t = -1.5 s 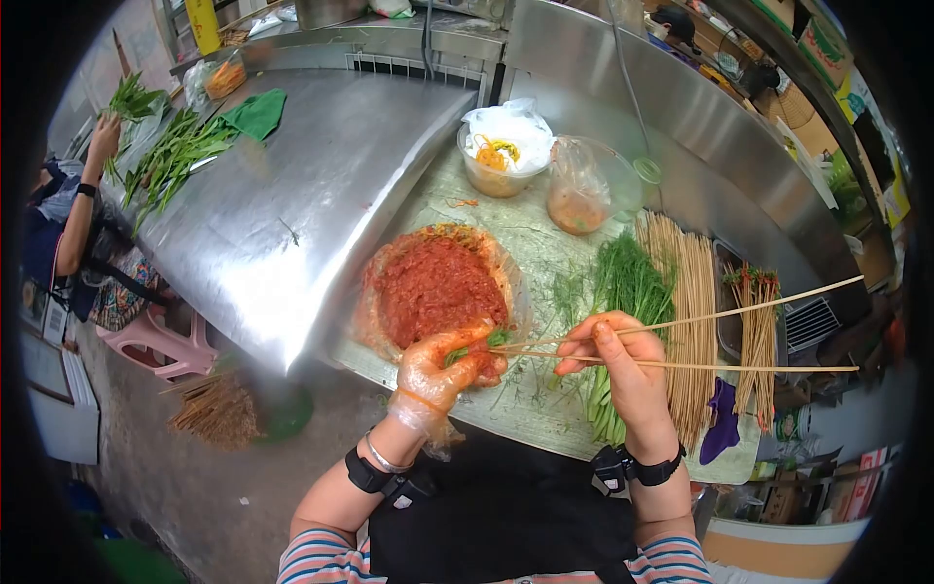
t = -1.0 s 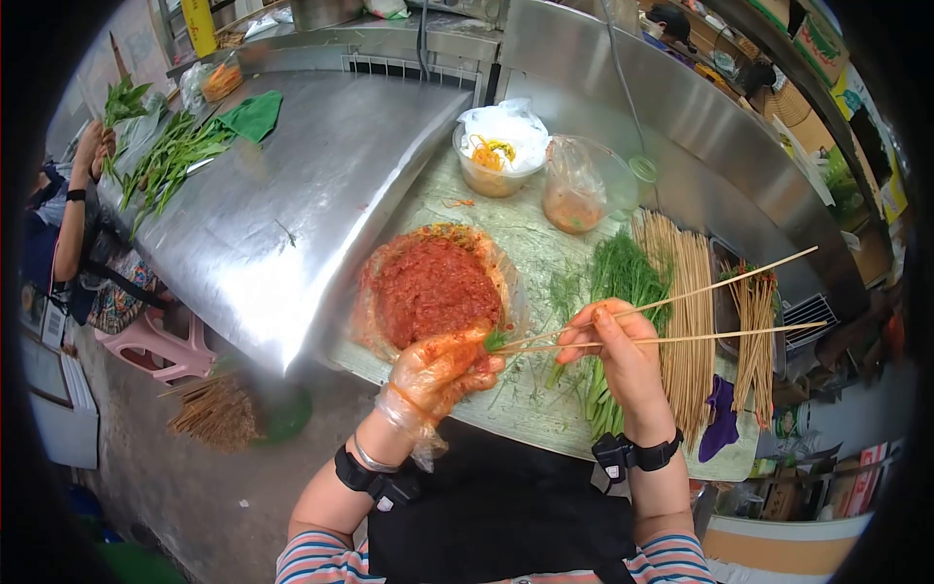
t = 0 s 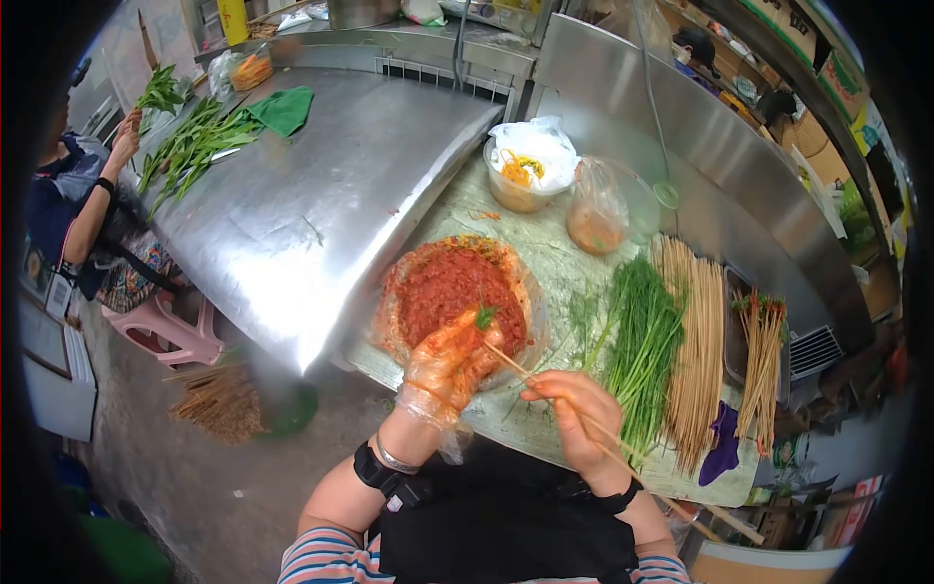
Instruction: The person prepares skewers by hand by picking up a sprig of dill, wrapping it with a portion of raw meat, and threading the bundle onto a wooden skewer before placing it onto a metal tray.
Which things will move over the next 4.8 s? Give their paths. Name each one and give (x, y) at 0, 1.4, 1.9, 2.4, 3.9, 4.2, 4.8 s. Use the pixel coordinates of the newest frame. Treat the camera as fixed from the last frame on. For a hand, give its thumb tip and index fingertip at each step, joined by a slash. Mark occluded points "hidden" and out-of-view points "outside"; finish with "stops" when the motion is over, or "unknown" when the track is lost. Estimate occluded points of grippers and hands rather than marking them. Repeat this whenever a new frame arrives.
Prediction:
pair of wooden skewers: (613, 445) (568, 478) (767, 341) hidden hidden hidden hidden
dill sprig wrapped in raw meat: (483, 320) (487, 311) (762, 270) hidden hidden hidden hidden
left hand: (463, 333)/(471, 315) (459, 321)/(465, 300) (439, 304)/(432, 265) (453, 307)/(450, 278) (466, 316)/(474, 297) (469, 317)/(475, 296) (474, 318)/(478, 300)
right hand: (554, 400)/(542, 389) (510, 396)/(516, 378) (774, 368)/(771, 353) (759, 357)/(750, 349) (646, 297)/(642, 286) (608, 313)/(614, 298) (686, 368)/(702, 334)

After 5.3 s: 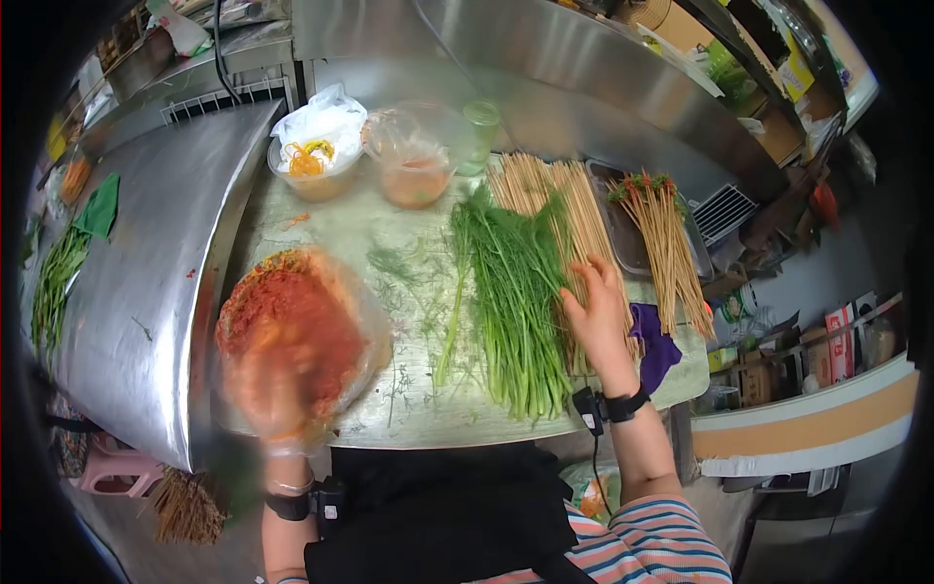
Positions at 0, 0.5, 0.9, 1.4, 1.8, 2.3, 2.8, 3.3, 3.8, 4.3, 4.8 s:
dill sprig: hidden (543, 287) (510, 309) (433, 359) (404, 367) (415, 396) (414, 412) (413, 396) (477, 375) (501, 364) (453, 375)
left hand: (280, 356)/(278, 333) (279, 353)/(276, 330) (307, 366)/(308, 337) (425, 412)/(429, 397) (404, 411)/(411, 409) (406, 429)/(413, 431) (394, 422)/(405, 419) (387, 421)/(399, 416) (446, 356)/(449, 351) (417, 344)/(413, 311) (446, 388)/(445, 363)
right hand: (577, 287)/(582, 268) (538, 288)/(538, 286) (536, 288)/(520, 280) (447, 342)/(435, 341) (511, 304)/(492, 302) (442, 375)/(430, 354) (421, 387)/(414, 379) (437, 383)/(439, 370) (505, 401)/(517, 389) (517, 350)/(512, 343) (461, 379)/(464, 369)

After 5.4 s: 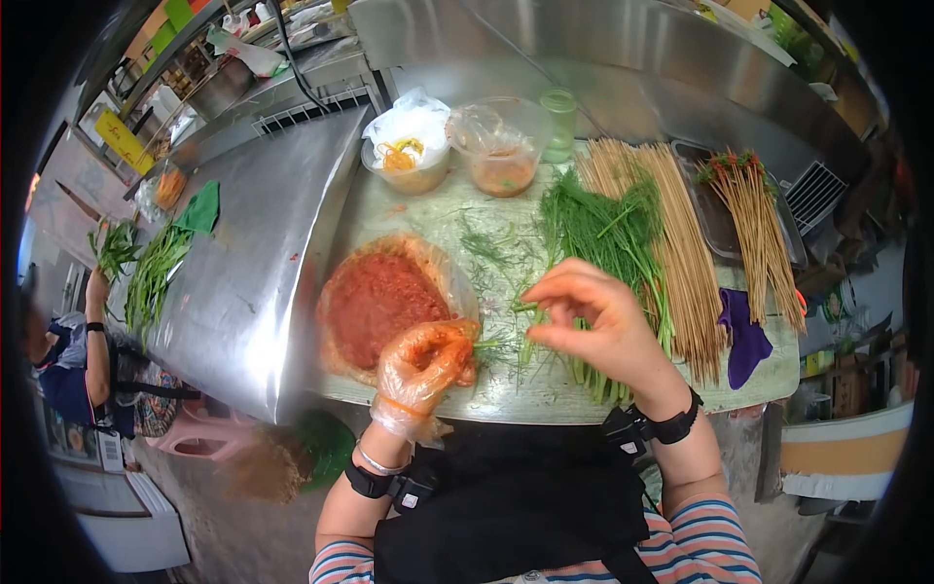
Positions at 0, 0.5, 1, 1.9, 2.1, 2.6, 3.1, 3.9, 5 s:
dill sprig: (486, 350) (478, 343) (491, 371) (497, 376) (497, 376) (496, 376) (496, 377) (494, 381) (423, 313)
portion of raw red meat: hidden hidden hidden hidden hidden hidden (375, 312) (358, 308) (415, 322)
left hand: (460, 348)/(465, 331) (455, 352)/(458, 336) (378, 352)/(376, 339) (416, 320)/(410, 307) (390, 322)/(384, 308) (381, 329)/(383, 304) (379, 318)/(370, 312) (358, 319)/(362, 311) (404, 326)/(407, 311)
right hand: (536, 334)/(533, 306) (490, 357)/(486, 341) (508, 374)/(508, 367) (511, 378)/(513, 371) (511, 377)/(513, 372) (511, 379)/(510, 372) (510, 379)/(511, 372) (509, 377)/(509, 370) (671, 229)/(676, 228)

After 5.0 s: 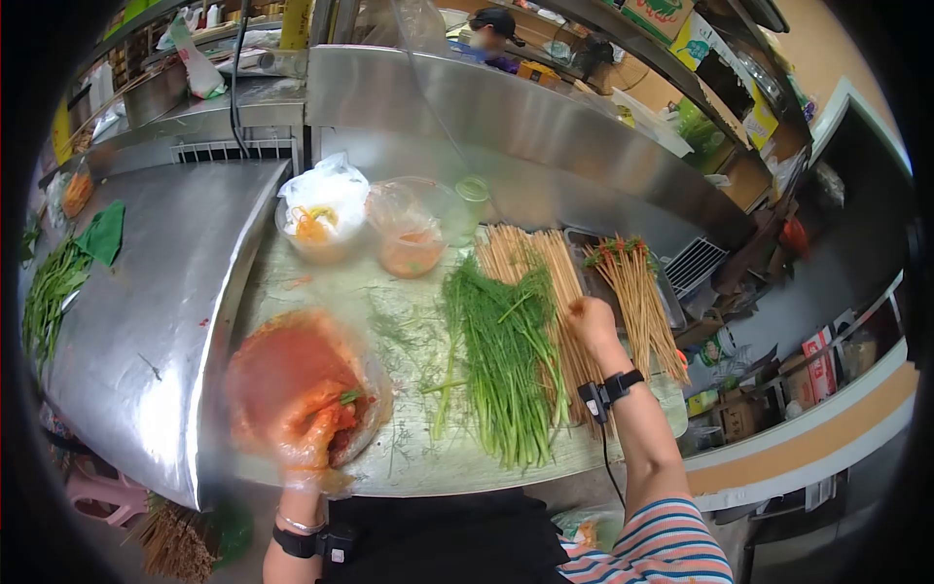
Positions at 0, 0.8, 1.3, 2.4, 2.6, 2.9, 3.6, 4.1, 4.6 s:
pair of wooden skewers: hidden (555, 311) (483, 401) (525, 374) (523, 371) (519, 410) (504, 484) (462, 515) (455, 436)
dill sprig: (349, 397) (340, 394) (330, 394) (369, 419) (369, 425) (334, 408) (322, 398) (312, 392) hidden
portion of raw red meat: (341, 406) (336, 405) (327, 404) (361, 428) (362, 433) (334, 417) (323, 407) (313, 403) (304, 395)
left hand: (331, 410)/(332, 395) (326, 405)/(325, 393) (316, 411)/(311, 389) (348, 430)/(354, 412) (349, 433)/(357, 417) (311, 419)/(320, 402) (304, 413)/(311, 396) (299, 408)/(298, 389) (264, 386)/(253, 361)
right hand: (565, 313)/(569, 311) (557, 311)/(545, 312) (435, 424)/(422, 421) (466, 386)/(448, 397) (459, 389)/(447, 399) (479, 408)/(457, 417) (417, 462)/(410, 457) (380, 468)/(369, 458) (432, 444)/(418, 433)

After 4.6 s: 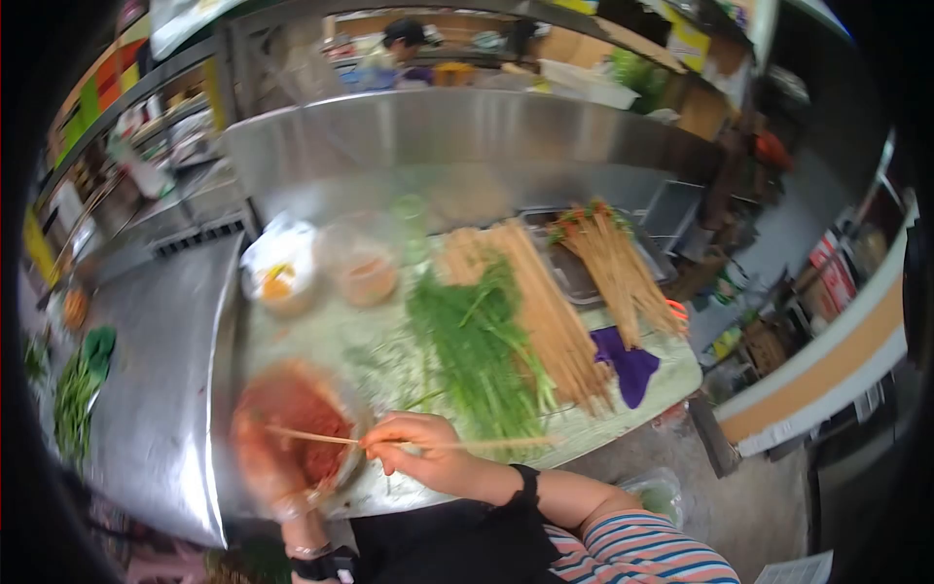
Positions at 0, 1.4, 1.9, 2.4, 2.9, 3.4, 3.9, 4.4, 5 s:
dill sprig: hidden (480, 266) (378, 417) (357, 448) (343, 436) (365, 441) (398, 461) (399, 461) (398, 470)
left hand: (253, 430)/(243, 413) (287, 439)/(273, 422) (352, 450)/(337, 428) (355, 454)/(364, 442) (335, 438)/(346, 428) (272, 449)/(271, 431) (306, 462)/(303, 451) (301, 439)/(294, 428) (280, 441)/(274, 428)
right hand: (380, 454)/(366, 446) (468, 283)/(468, 292) (408, 418)/(414, 416) (379, 457)/(380, 444) (367, 442)/(358, 430) (389, 436)/(384, 428) (420, 458)/(418, 453) stops

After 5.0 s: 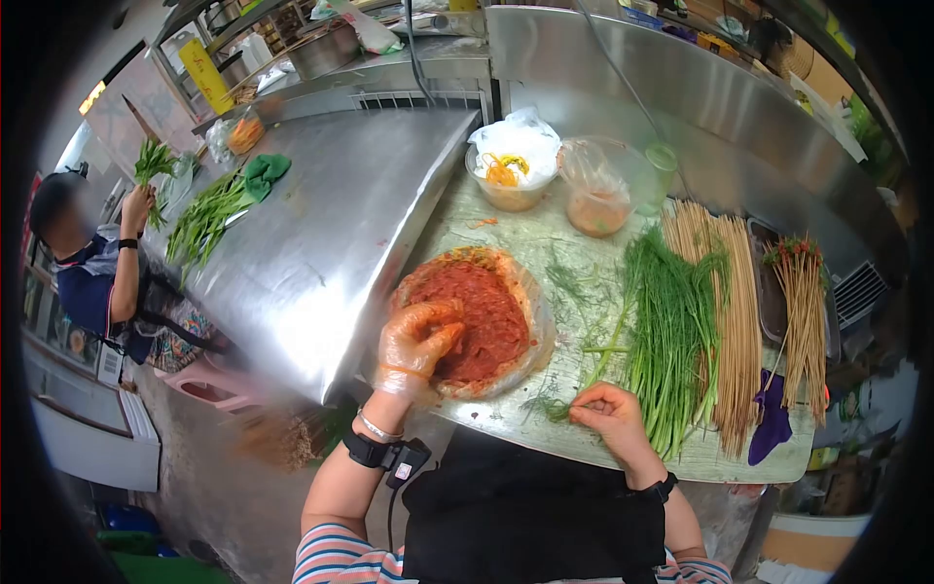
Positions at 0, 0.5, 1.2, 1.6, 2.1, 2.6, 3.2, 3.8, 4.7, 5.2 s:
pair of wooden skewers: hidden hidden hidden hidden (733, 316) (638, 339) (659, 354) (665, 345) (683, 336) (659, 405)
dill sprig: (552, 409) (503, 376) (515, 335) (518, 332) (516, 334) (485, 307) (519, 346) (521, 349) (521, 359) (493, 325)
portion of raw red meat: (452, 315) (495, 364) (506, 343) (510, 340) (507, 343) (480, 319) (506, 356) (510, 359) (511, 366) (490, 336)
left hand: (456, 328)/(455, 313) (491, 364)/(505, 351) (497, 341)/(500, 330) (499, 338)/(500, 323) (497, 346)/(500, 331) (464, 324)/(467, 307) (496, 355)/(501, 338) (510, 359)/(511, 341) (496, 353)/(515, 350) (463, 337)/(475, 320)
right hand: (576, 412)/(579, 405) (527, 383)/(530, 372) (705, 311)/(706, 303) (736, 331)/(738, 335) (735, 314)/(732, 310) (595, 355)/(599, 343) (642, 338)/(612, 344) (634, 333)/(611, 348) (607, 350)/(594, 356) (599, 381)/(582, 383)

